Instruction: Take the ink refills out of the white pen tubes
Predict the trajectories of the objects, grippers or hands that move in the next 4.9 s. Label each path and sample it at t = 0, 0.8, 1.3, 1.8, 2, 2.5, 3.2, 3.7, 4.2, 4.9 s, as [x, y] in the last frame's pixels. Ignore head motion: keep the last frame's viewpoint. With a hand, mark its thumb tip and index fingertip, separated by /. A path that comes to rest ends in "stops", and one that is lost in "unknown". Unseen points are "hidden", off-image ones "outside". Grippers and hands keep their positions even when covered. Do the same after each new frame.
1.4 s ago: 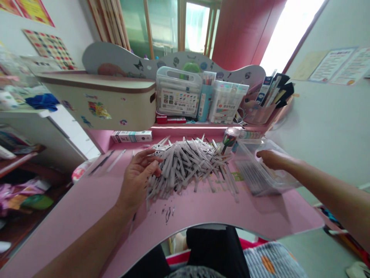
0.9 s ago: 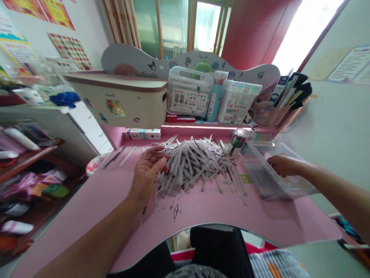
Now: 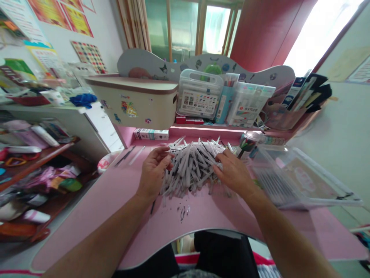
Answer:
white pen tube: hidden [191, 167] [171, 161] [172, 159] [173, 159] [174, 160] [186, 163] [187, 163] [187, 163] [192, 165]
black ink refill: hidden hidden hidden [201, 156] [212, 151] [216, 154] hidden hidden hidden hidden
left hand: [171, 156]/[169, 150] [183, 167]/[189, 161] [176, 159]/[179, 156] [177, 161]/[180, 157] [177, 161]/[179, 159] [177, 162]/[180, 160] [179, 165]/[183, 164] [181, 166]/[184, 165] [180, 166]/[185, 165] [183, 169]/[189, 166]
right hand: [215, 164]/[217, 163] [203, 171]/[201, 167] [195, 170]/[198, 166] [208, 161]/[208, 163] [226, 151]/[224, 156] [235, 150]/[234, 159] [224, 155]/[224, 162] [209, 161]/[206, 160] [208, 160]/[206, 160] [207, 164]/[204, 163]

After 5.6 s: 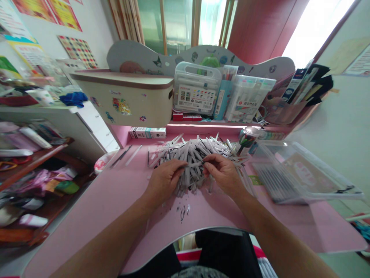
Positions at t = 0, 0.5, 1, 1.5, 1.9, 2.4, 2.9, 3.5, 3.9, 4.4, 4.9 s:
white pen tube: [191, 164] [193, 167] [192, 166] [194, 168] [193, 168] [160, 144] [157, 148] [154, 150] [153, 158] [152, 155] [174, 167]
left hand: [182, 169]/[190, 166] [184, 171]/[190, 168] [183, 170]/[190, 168] [184, 170]/[191, 168] [184, 170]/[191, 169] [164, 152]/[162, 148] unknown
right hand: [204, 165]/[203, 163] [207, 164]/[206, 169] [206, 167]/[203, 166] [207, 166]/[205, 170] [206, 165]/[205, 172] [209, 170]/[204, 162] [208, 171]/[202, 166] [207, 172]/[201, 166] [206, 173]/[201, 166] [206, 173]/[200, 167] [194, 178]/[192, 161]

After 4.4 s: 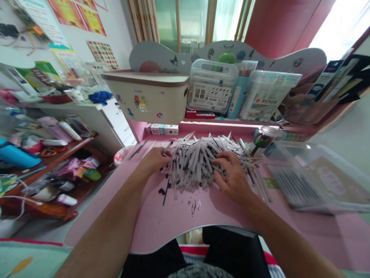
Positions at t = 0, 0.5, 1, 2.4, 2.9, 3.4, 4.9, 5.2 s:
white pen tube: [166, 150] [187, 162] [200, 169] [171, 158] [186, 156] [205, 163] [196, 156] [197, 157]
left hand: [170, 160]/[172, 159] [201, 169]/[199, 166] [202, 171]/[206, 168] [170, 164]/[170, 165] [188, 158]/[187, 159] [199, 166]/[199, 170] [198, 155]/[194, 153] [198, 157]/[195, 155]
right hand: [218, 171]/[212, 165] [206, 174]/[204, 157] [210, 166]/[208, 162] [217, 167]/[215, 164] [218, 164]/[215, 162] [217, 164]/[216, 161] [218, 161]/[220, 161] [219, 160]/[220, 160]

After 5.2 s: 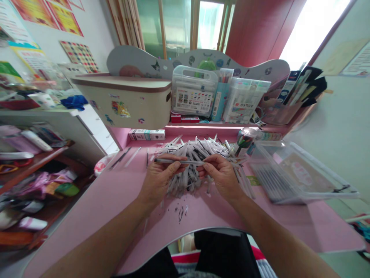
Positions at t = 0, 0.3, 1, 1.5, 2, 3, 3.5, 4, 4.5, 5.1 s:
white pen tube: [181, 162] [183, 162] [297, 157] hidden hidden hidden hidden hidden hidden hidden
white pen tube: hidden hidden hidden hidden hidden hidden [182, 161] [163, 156] [166, 158] [174, 158]
black ink refill: hidden hidden hidden hidden hidden hidden hidden hidden [197, 163] [210, 151]
left hand: [182, 162]/[179, 160] [183, 163]/[181, 156] [170, 156]/[167, 148] [168, 156]/[165, 148] [166, 154]/[163, 148] [168, 157]/[168, 153] [175, 164]/[180, 160] [166, 156]/[168, 153] [169, 159]/[173, 156] [172, 161]/[175, 159]
right hand: [203, 164]/[205, 163] [208, 160]/[209, 158] [293, 135]/[300, 132] unknown

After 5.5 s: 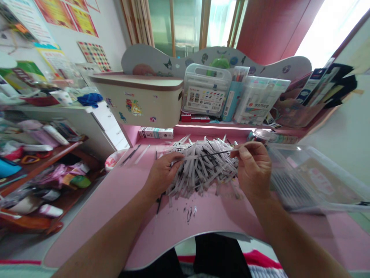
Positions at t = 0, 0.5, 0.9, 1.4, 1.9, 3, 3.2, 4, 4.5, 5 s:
white pen tube: [184, 158] [185, 159] [182, 158] [178, 156] [178, 156] [193, 164] [193, 165] [195, 167] stops
left hand: [182, 161]/[185, 159] [182, 161]/[185, 159] [182, 160]/[185, 157] [181, 157]/[182, 155] [181, 158]/[183, 155] [186, 167]/[190, 164] [186, 167]/[191, 165] stops
right hand: [241, 147]/[243, 149] [236, 148]/[239, 149] [208, 168]/[203, 163] [197, 185]/[199, 187] [199, 182]/[199, 184] [208, 168]/[204, 164] [207, 167]/[205, 165] [208, 168]/[207, 173] [209, 170]/[207, 169] [209, 170]/[208, 172]

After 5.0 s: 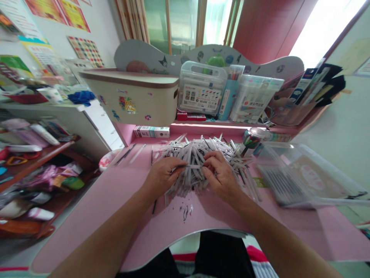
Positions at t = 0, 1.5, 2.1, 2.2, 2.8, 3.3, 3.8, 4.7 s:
white pen tube: [191, 166] [156, 145] [167, 155] [169, 154] [166, 156] [178, 160] [181, 163] [178, 160]
left hand: [184, 167]/[189, 166] [157, 156]/[159, 155] [168, 158]/[174, 152] [168, 159]/[175, 151] [168, 160]/[173, 160] [189, 171]/[188, 167] [192, 167]/[194, 170] [186, 158]/[186, 162]
right hand: [205, 168]/[204, 170] [199, 176]/[193, 170] [199, 177]/[193, 170] [199, 177]/[193, 170] [200, 177]/[193, 170] [197, 177]/[197, 170] [204, 172]/[201, 170] [198, 175]/[196, 171]

